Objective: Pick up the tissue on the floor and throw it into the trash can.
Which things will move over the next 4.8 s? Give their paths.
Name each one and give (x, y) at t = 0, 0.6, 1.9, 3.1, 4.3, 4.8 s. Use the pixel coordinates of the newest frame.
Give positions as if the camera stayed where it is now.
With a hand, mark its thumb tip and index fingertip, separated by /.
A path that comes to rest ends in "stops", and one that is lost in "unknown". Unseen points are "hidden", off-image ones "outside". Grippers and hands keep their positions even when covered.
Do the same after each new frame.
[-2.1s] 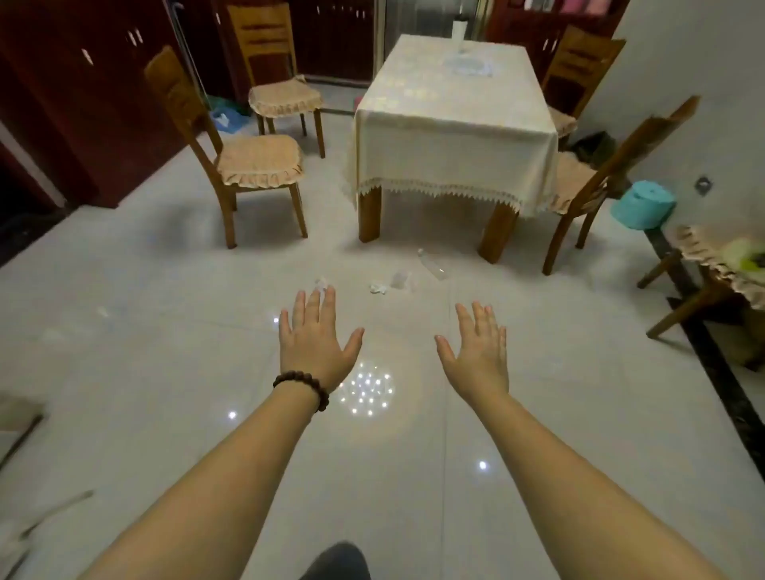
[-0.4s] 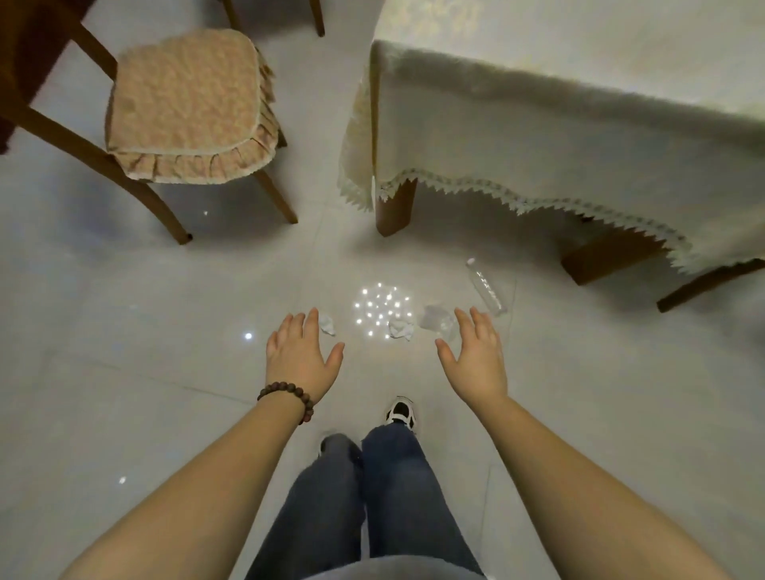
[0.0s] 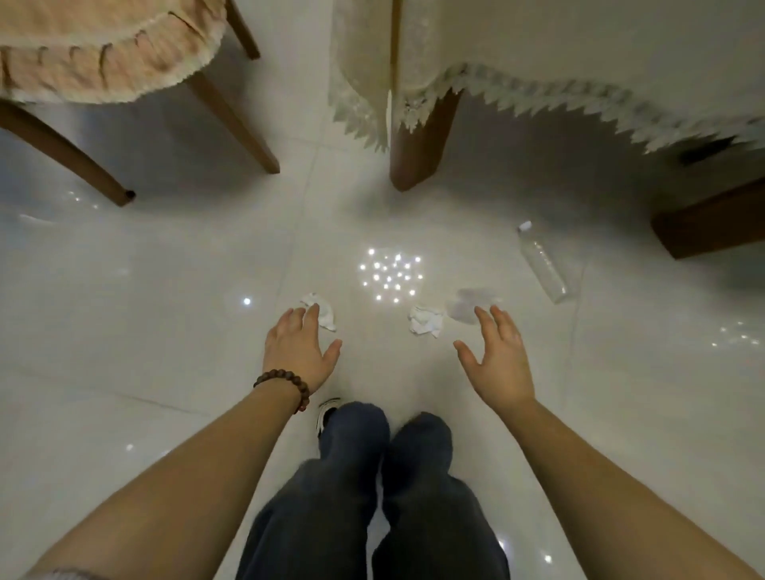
crumpled white tissue: (322, 311) (322, 311) outside outside outside outside
crumpled white tissue: (426, 321) (426, 321) outside outside outside outside
left hand: (337, 336)/(312, 302) (329, 325)/(328, 296) outside outside outside outside
right hand: (459, 338)/(480, 307) (407, 325)/(414, 294) outside outside outside outside

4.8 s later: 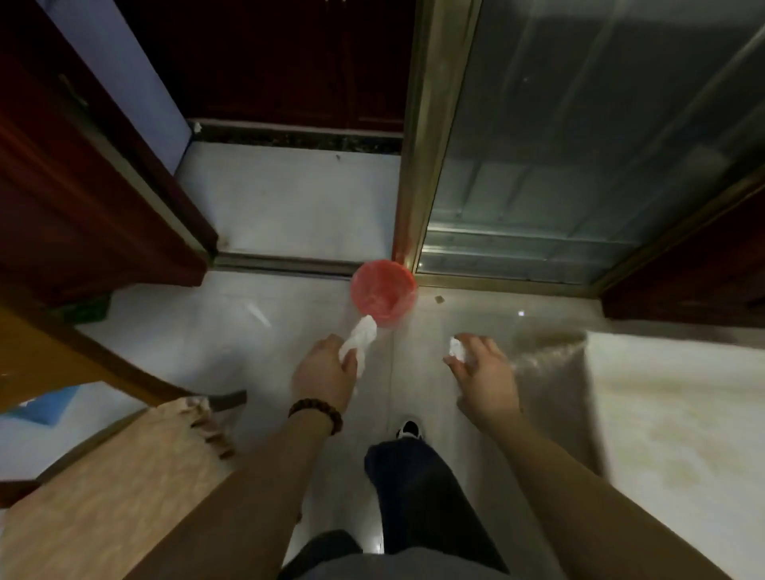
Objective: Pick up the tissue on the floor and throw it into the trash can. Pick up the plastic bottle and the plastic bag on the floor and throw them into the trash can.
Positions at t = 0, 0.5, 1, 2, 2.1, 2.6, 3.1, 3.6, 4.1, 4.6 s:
crumpled white tissue: (360, 338) (377, 262) (372, 267) hidden hidden hidden hidden hidden hidden hidden
crumpled white tissue: (457, 349) (418, 265) (389, 264) hidden hidden hidden hidden hidden hidden hidden
left hand: (349, 349)/(344, 354) (369, 263)/(368, 267) (359, 275)/(346, 264) (506, 270)/(520, 239) (529, 322)/(551, 294) outside outside unknown
right hand: (449, 356)/(455, 338) (410, 269)/(415, 259) (382, 266)/(392, 256) (535, 323)/(573, 332) (545, 380)/(587, 398) outside outside unknown

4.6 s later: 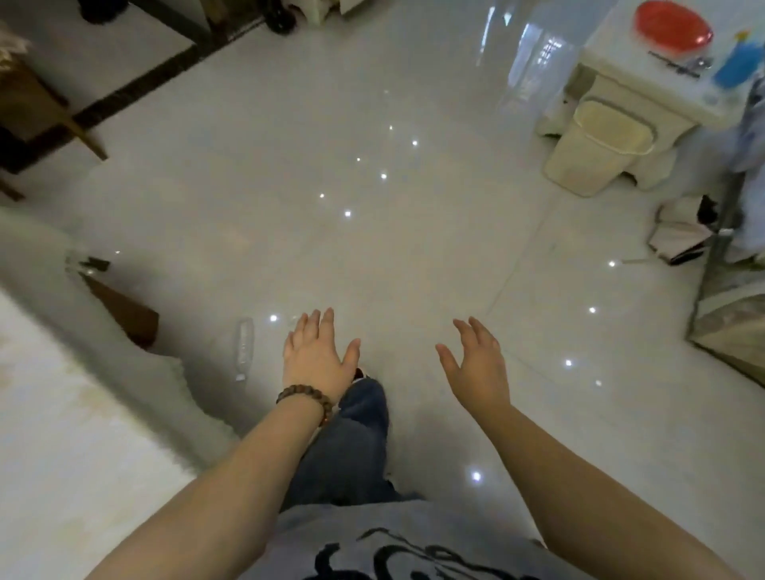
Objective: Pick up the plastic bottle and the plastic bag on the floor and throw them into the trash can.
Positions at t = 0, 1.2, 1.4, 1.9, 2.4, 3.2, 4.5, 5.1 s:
clear plastic bag: (303, 334) (303, 334) (303, 334) (303, 334) (295, 331) (302, 322) outside outside
clear plastic bottle: (244, 348) (244, 348) (244, 348) (244, 348) (244, 348) (251, 317) outside outside
left hand: (354, 337)/(325, 306) (213, 262)/(200, 294) (252, 261)/(248, 292) (291, 307)/(289, 336) (302, 332)/(288, 338) (310, 316)/(310, 315) outside outside
right hand: (442, 342)/(457, 319) (203, 209)/(186, 212) (214, 216)/(198, 222) (253, 292)/(237, 297) (256, 328)/(228, 335) (264, 295)/(236, 307) (382, 547)/outside outside

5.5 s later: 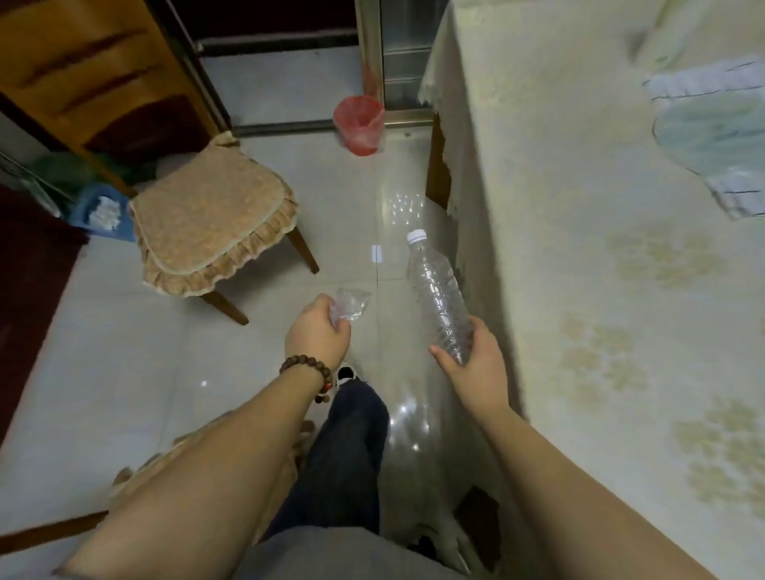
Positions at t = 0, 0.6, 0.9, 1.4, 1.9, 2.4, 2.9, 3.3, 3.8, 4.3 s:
clear plastic bag: (349, 305) (293, 121) (310, 64) (315, 8) (329, 37) (337, 69) (337, 69) (337, 69) hidden hidden
clear plastic bottle: (439, 297) (382, 113) (385, 51) (374, 9) (366, 39) (364, 69) (357, 104) (353, 113) stops
left hand: (340, 315)/(336, 312) (284, 128)/(281, 128) (303, 68)/(300, 65) (308, 11)/(310, 7) (320, 37)/(320, 36) (342, 76)/(334, 78) (319, 94)/(311, 93) (317, 76)/(308, 74) outside outside
right hand: (431, 344)/(467, 316) (370, 131)/(398, 121) (376, 62)/(400, 55) (367, 11)/(384, 7) (353, 37)/(373, 35) (354, 66)/(369, 65) (350, 104)/(364, 100) (346, 89)/(364, 85) outside outside

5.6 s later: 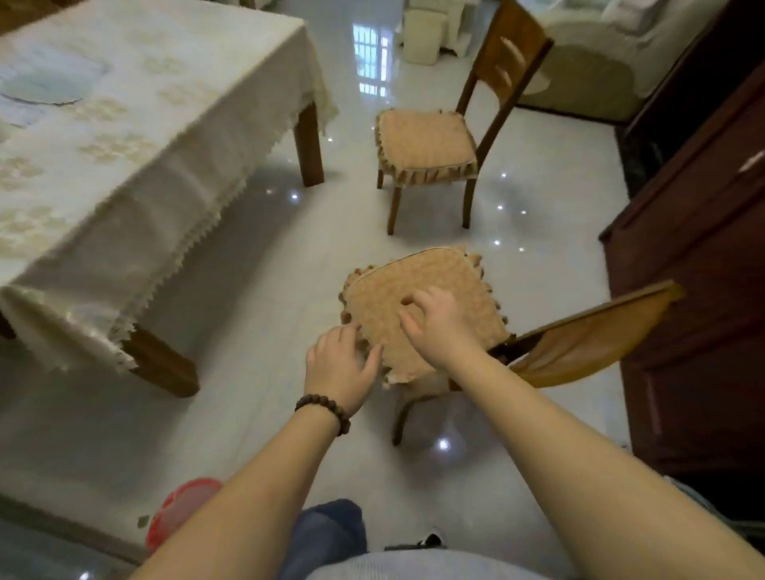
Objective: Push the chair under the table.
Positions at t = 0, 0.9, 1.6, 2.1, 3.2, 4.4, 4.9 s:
wooden chair with cushion: (460, 329) (485, 304) (483, 273) (401, 241) (281, 178) (174, 183) (179, 172)
left hand: (379, 342)/(360, 325) (522, 371)/(511, 367) (503, 324)/(490, 326) (423, 296)/(416, 290) (283, 220)/(274, 213) (149, 200)/(124, 205) (157, 165)/(117, 174)
right hand: (399, 305)/(400, 295) (594, 357)/(598, 330) (547, 283)/(557, 265) (457, 238)/(462, 222) (324, 177)/(318, 162) (195, 168)/(192, 152) (179, 138)/(165, 119)

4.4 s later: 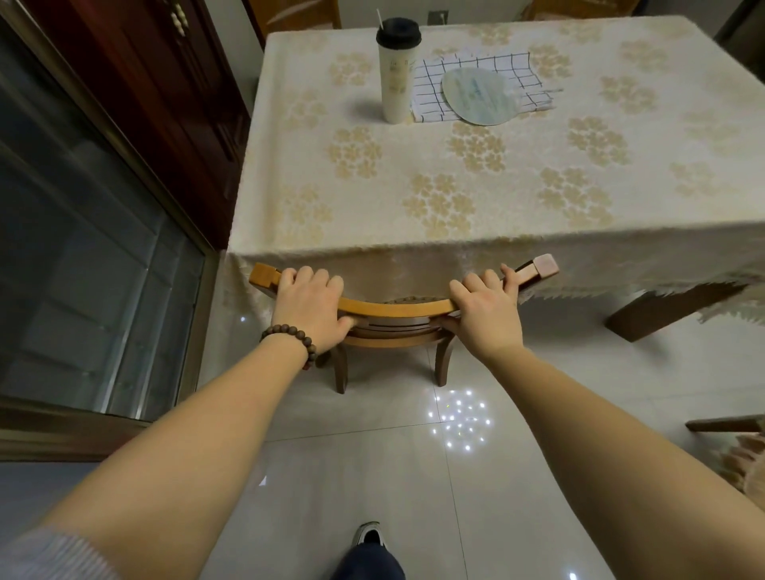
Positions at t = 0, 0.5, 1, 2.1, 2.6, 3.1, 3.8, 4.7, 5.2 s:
wooden chair with cushion: (394, 321) (418, 328) stops
wooden chair with cushion: (744, 460) (744, 460) (744, 460) (744, 460) (744, 460) (744, 460) outside outside outside
left hand: (354, 316)/(332, 298) (382, 313)/(353, 274) (600, 466)/(570, 419) outside outside outside outside outside outside
right hand: (441, 318)/(460, 301) (443, 304)/(466, 262) (688, 504)/(713, 483) unknown

